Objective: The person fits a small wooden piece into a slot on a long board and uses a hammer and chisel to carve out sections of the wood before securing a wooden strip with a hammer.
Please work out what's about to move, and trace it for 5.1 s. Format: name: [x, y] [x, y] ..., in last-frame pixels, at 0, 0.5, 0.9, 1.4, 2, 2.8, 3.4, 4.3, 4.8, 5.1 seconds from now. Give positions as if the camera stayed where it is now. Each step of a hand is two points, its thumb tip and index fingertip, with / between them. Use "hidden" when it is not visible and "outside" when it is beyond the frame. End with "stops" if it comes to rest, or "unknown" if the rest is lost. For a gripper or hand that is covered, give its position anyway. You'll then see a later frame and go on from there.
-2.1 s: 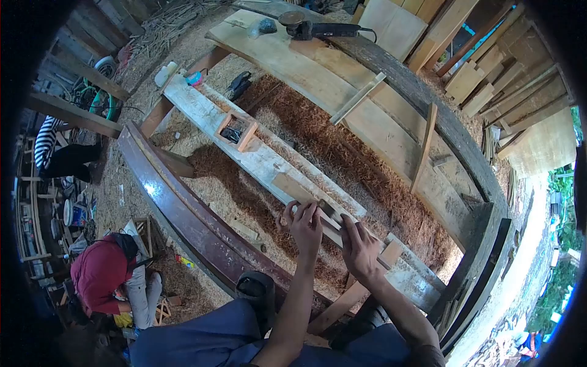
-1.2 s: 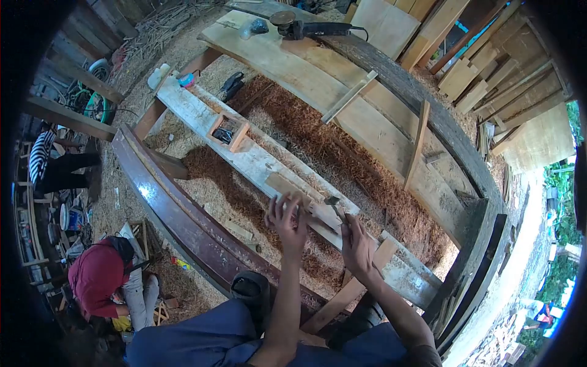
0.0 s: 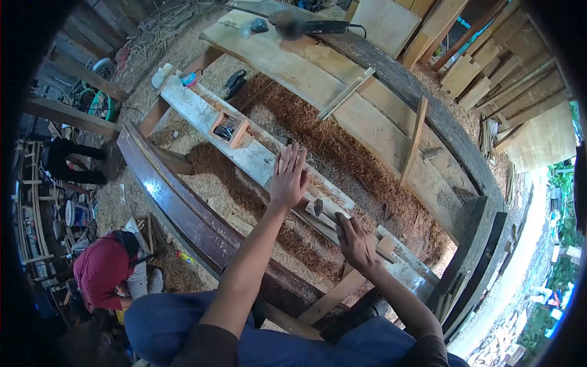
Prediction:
hammer with wooden handle: [336, 221] [324, 224] [325, 235] [331, 230] [323, 233] [324, 228] [320, 233] [326, 217] [326, 221] [325, 229]
right hand: [338, 230]/[340, 214] [330, 233]/[322, 217] [331, 238]/[323, 222] [332, 235]/[322, 222] [325, 242]/[316, 226] [324, 238]/[320, 221] [323, 242]/[318, 226] [335, 229]/[329, 212] [336, 228]/[333, 212] [330, 237]/[325, 220]

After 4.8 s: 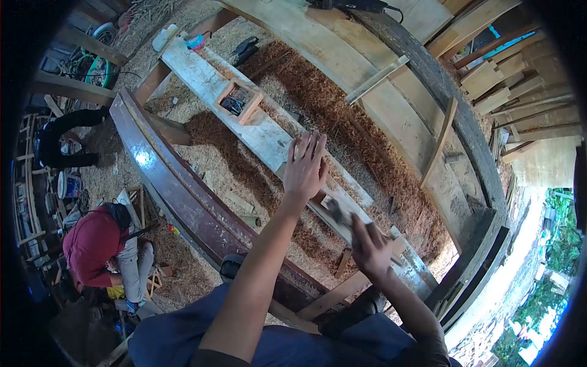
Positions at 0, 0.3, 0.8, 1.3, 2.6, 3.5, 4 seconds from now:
hammer with wooden handle: [349, 225] [344, 231] [335, 237] [346, 233] [355, 224] [346, 249] [349, 222]
right hand: [358, 233]/[359, 217] [348, 239]/[346, 221] [341, 244]/[334, 229] [351, 238]/[349, 220] [359, 229]/[359, 211] [352, 249]/[346, 238] [356, 233]/[351, 216]

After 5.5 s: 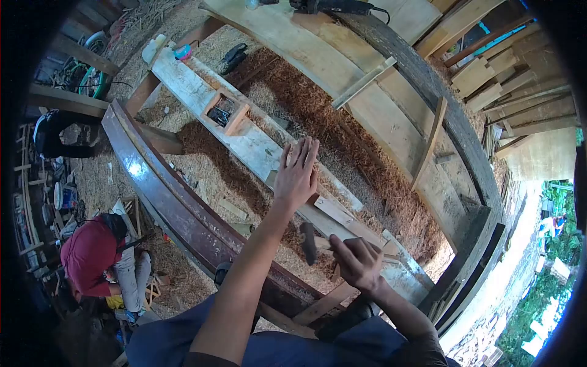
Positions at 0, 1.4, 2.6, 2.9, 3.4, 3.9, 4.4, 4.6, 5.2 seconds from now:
hammer with wooden handle: [329, 245] [358, 208] [354, 209] [354, 210] [345, 228] [345, 233] [333, 250] [336, 229] [335, 232]
left hand: [313, 170]/[315, 140] [320, 186]/[317, 179] [319, 183]/[317, 179] [314, 156]/[307, 136] [317, 157]/[309, 137] stops
right hand: [338, 250]/[331, 237] [344, 225]/[361, 213] [341, 229]/[356, 215] [340, 229]/[356, 214] [347, 235]/[350, 223] [345, 238]/[347, 222] [339, 249]/[335, 236] [344, 242]/[342, 226] [345, 247]/[337, 233]

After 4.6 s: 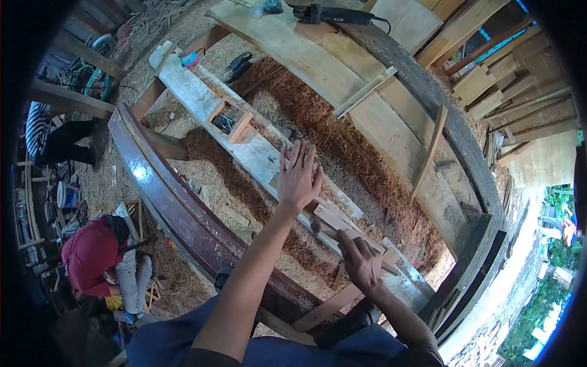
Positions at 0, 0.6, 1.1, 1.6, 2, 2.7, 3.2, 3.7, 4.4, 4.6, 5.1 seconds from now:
hammer with wooden handle: [336, 236] [334, 238] [322, 262] [352, 237] [358, 232] [343, 235] [343, 250] [342, 254] [346, 232] [348, 255] [347, 230]
right hand: [343, 248]/[341, 233] [344, 254]/[336, 240] [333, 262]/[328, 250] [352, 244]/[364, 222] [360, 248]/[364, 232] [354, 254]/[354, 237] [354, 256]/[354, 240] [358, 254]/[355, 242] [358, 247]/[359, 229] [359, 254]/[357, 244] [360, 244]/[358, 230]

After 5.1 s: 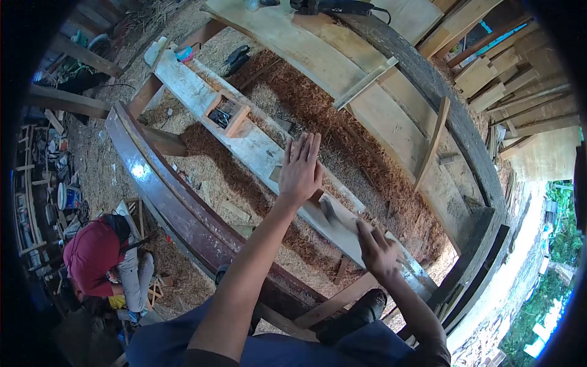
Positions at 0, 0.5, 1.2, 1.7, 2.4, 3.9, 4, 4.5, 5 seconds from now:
hammer with wooden handle: [349, 225] [357, 216] [372, 232] [358, 220] [377, 225] [348, 197] [345, 197] [348, 194] [345, 192]
left hand: [316, 162]/[315, 134] [318, 161]/[318, 133] [317, 162]/[317, 134] [318, 161]/[317, 133] [318, 160]/[318, 134] [323, 211]/[324, 191] [324, 212]/[325, 192] stops
right hand: [362, 239]/[361, 225] [367, 233]/[369, 215] [368, 239]/[374, 222] [365, 238]/[369, 219] [370, 236]/[375, 225] [336, 219]/[353, 210] stops

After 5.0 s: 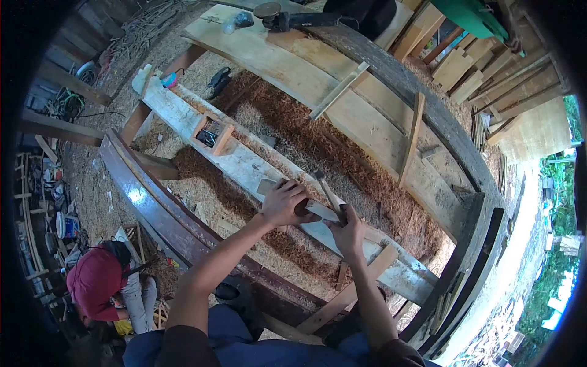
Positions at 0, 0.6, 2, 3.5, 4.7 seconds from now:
hammer with wooden handle: [330, 195] [334, 196] [349, 234] [327, 237] [341, 217]
left hand: [316, 217]/[307, 197] [313, 218]/[309, 200] [298, 166]/[285, 139] [301, 167]/[290, 138] [302, 169]/[291, 140]
right hand: [324, 222]/[340, 211] [327, 222]/[338, 208] [355, 238]/[356, 223] [342, 245]/[335, 231] [351, 236]/[349, 218]

